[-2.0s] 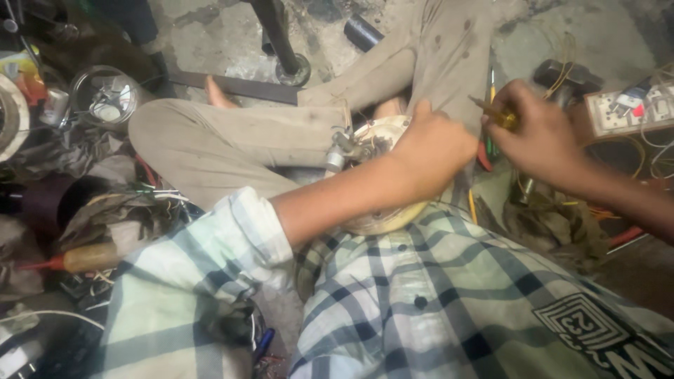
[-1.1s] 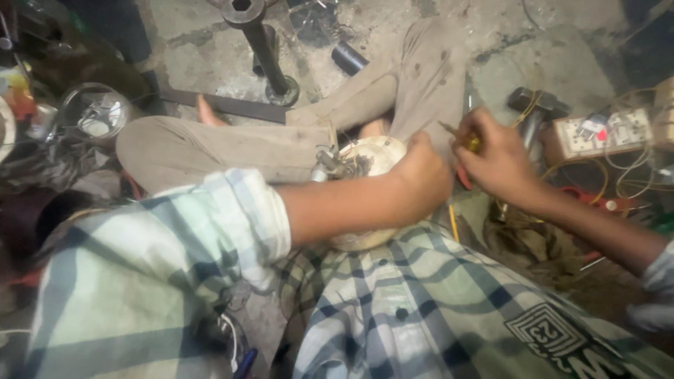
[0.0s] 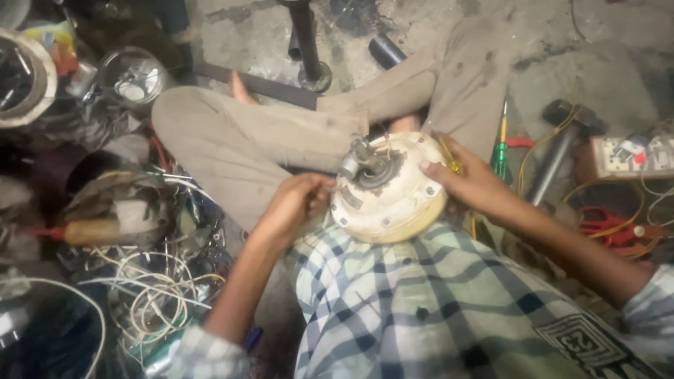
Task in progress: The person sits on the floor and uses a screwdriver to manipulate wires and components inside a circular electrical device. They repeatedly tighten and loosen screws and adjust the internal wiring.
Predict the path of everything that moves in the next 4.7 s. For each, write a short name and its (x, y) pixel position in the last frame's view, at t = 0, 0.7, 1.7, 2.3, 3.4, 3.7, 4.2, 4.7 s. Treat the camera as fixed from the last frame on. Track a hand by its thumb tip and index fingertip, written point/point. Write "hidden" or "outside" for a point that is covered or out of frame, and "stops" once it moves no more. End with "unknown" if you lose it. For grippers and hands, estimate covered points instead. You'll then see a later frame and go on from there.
round cream ceiling fan motor: (388, 187) (400, 194) (375, 188) (384, 184) (375, 185) stops
yellow-handled screwdriver: (450, 158) (446, 137) (487, 229) (464, 222) (442, 224) (444, 220) (433, 211) (436, 213)
left hand: (316, 180)/(331, 187) (338, 186)/(335, 219) (405, 234)/(387, 194) (428, 215)/(403, 189) (419, 217)/(395, 191) (420, 214)/(396, 191) (417, 210)/(403, 194) (419, 220)/(424, 200)
right hand: (426, 167)/(441, 138) (429, 145)/(419, 162) (499, 238)/(486, 221) (485, 228)/(456, 206) (454, 253)/(439, 222) (461, 234)/(455, 214) (448, 258)/(425, 211) (443, 246)/(451, 209)

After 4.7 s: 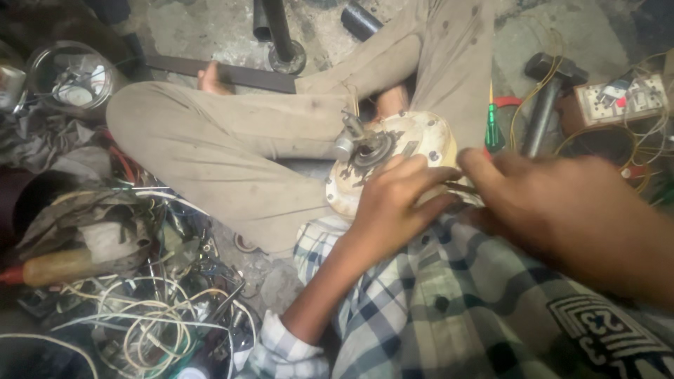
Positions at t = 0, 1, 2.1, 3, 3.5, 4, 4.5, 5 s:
yellow-handled screwdriver: (465, 189) (318, 237) (294, 237) (301, 256) (297, 257) (297, 256) (292, 256) (292, 252)
left hand: (450, 200)/(454, 177) (364, 216)/(346, 218) (331, 203)/(315, 209) (329, 202)/(317, 210) (325, 200)/(313, 209) (326, 201)/(313, 210) (330, 201)/(318, 212) (329, 199)/(319, 211)
right hand: (481, 224)/(481, 183) (440, 206)/(453, 193) (441, 199)/(448, 188) (445, 201)/(449, 188) (436, 201)/(446, 187) (436, 205)/(455, 185) (432, 200)/(443, 184) (436, 207)/(446, 186)

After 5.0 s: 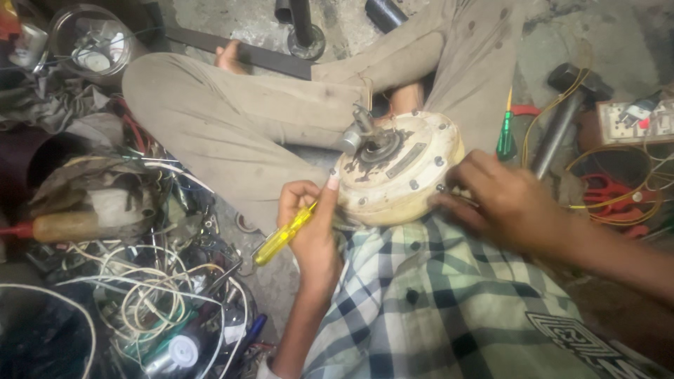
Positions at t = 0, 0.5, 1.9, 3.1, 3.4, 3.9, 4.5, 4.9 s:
yellow-handled screwdriver: (288, 233) (275, 219) (285, 208) (509, 88) (440, 110) (437, 138) (419, 140) (412, 135)
left hand: (332, 184)/(320, 195) (299, 176)/(306, 190) (294, 165)/(332, 143) (346, 120)/(344, 153) (348, 130)/(350, 165) (340, 134)/(345, 168) (335, 136)/(348, 166) (343, 140)/(349, 159)
right hand: (439, 206)/(453, 186) (444, 208)/(448, 188) (394, 203)/(396, 189) (515, 75)/(538, 53) (466, 135)/(458, 122) (431, 155)/(414, 136) (426, 160)/(405, 133) (414, 141)/(422, 145)

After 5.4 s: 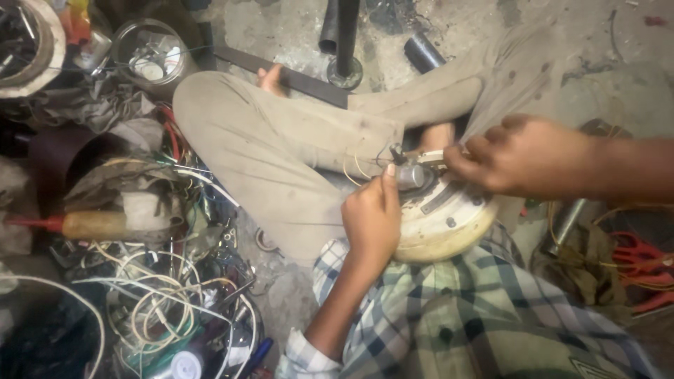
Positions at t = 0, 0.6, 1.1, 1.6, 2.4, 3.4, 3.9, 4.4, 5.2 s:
yellow-handled screwdriver: (447, 163) (442, 167) (462, 167) (452, 168) (460, 188) (455, 187) (451, 172) (462, 174) (481, 187)
silver capacitor with metal bracket: (410, 176) (413, 177) (412, 177) (408, 182) (407, 186) (406, 186) (408, 184) (409, 184) (424, 192)
left hand: (392, 171)/(392, 192) (393, 172)/(395, 191) (392, 172)/(395, 195) (385, 174)/(389, 201) (385, 176)/(388, 208) (385, 175)/(388, 209) (388, 176)/(393, 207) (390, 175)/(397, 203) (404, 186)/(401, 210)
right hand: (484, 165)/(448, 146) (459, 179)/(462, 163) (453, 179)/(446, 147) (453, 187)/(447, 148) (464, 212)/(445, 177) (468, 215)/(448, 177) (460, 190)/(471, 177) (455, 187)/(448, 145) (476, 206)/(479, 159)

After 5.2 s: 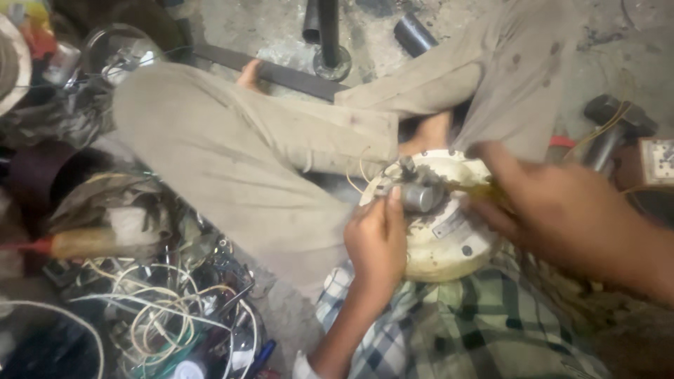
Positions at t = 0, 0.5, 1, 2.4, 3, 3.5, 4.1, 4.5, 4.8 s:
round cream ceiling fan motor: (434, 216) (445, 209) (455, 212) stops
yellow-handled screwdriver: (476, 189) (496, 188) (507, 190) (492, 173) (485, 173) (495, 173) stops
silver capacitor with metal bracket: (417, 197) (434, 201) (446, 209) stops
left hand: (394, 193)/(394, 217) (429, 209)/(426, 222) (441, 220)/(437, 226) stops
right hand: (472, 210)/(471, 158) (511, 191)/(498, 158) (530, 208)/(508, 166) (469, 199)/(468, 197) (467, 192)/(468, 196) (471, 194)/(468, 192) (469, 191)/(464, 193) (465, 192)/(465, 195) (463, 193)/(467, 198)

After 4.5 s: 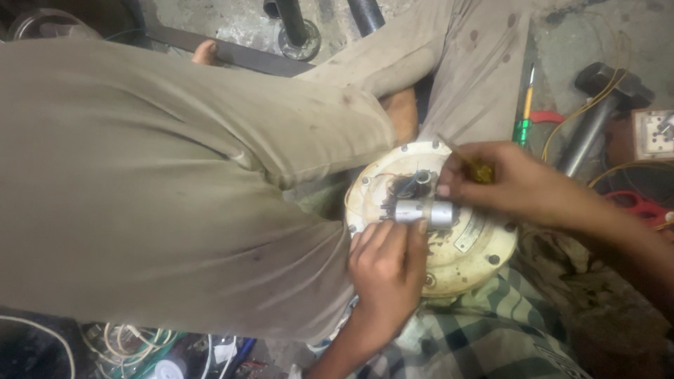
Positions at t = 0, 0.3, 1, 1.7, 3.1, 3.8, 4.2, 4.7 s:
round cream ceiling fan motor: (430, 219) (430, 219) (431, 220) (427, 234) (435, 212) (477, 210) (453, 209) (460, 218)
yellow-handled screwdriver: (476, 168) (477, 172) (471, 141) outside (639, 15) (592, 93) (519, 88) (496, 107)
silver capacitor with metal bracket: (424, 213) (425, 212) (424, 213) (606, 109) (593, 43) (584, 44) stops
left hand: (419, 226)/(415, 236) (419, 227)/(414, 235) (419, 226)/(414, 240) (426, 241)/(430, 239) (377, 193)/(380, 193) (423, 17)/(440, 17) (413, 208)/(361, 212) (457, 184)/(431, 195)
right hand: (444, 192)/(445, 194) (442, 193)/(448, 198) (445, 159)/(442, 169) (647, 45)/(632, 64) (616, 11)/(603, 27) (571, 91)/(565, 92) (506, 89)/(495, 95) (481, 113)/(473, 122)

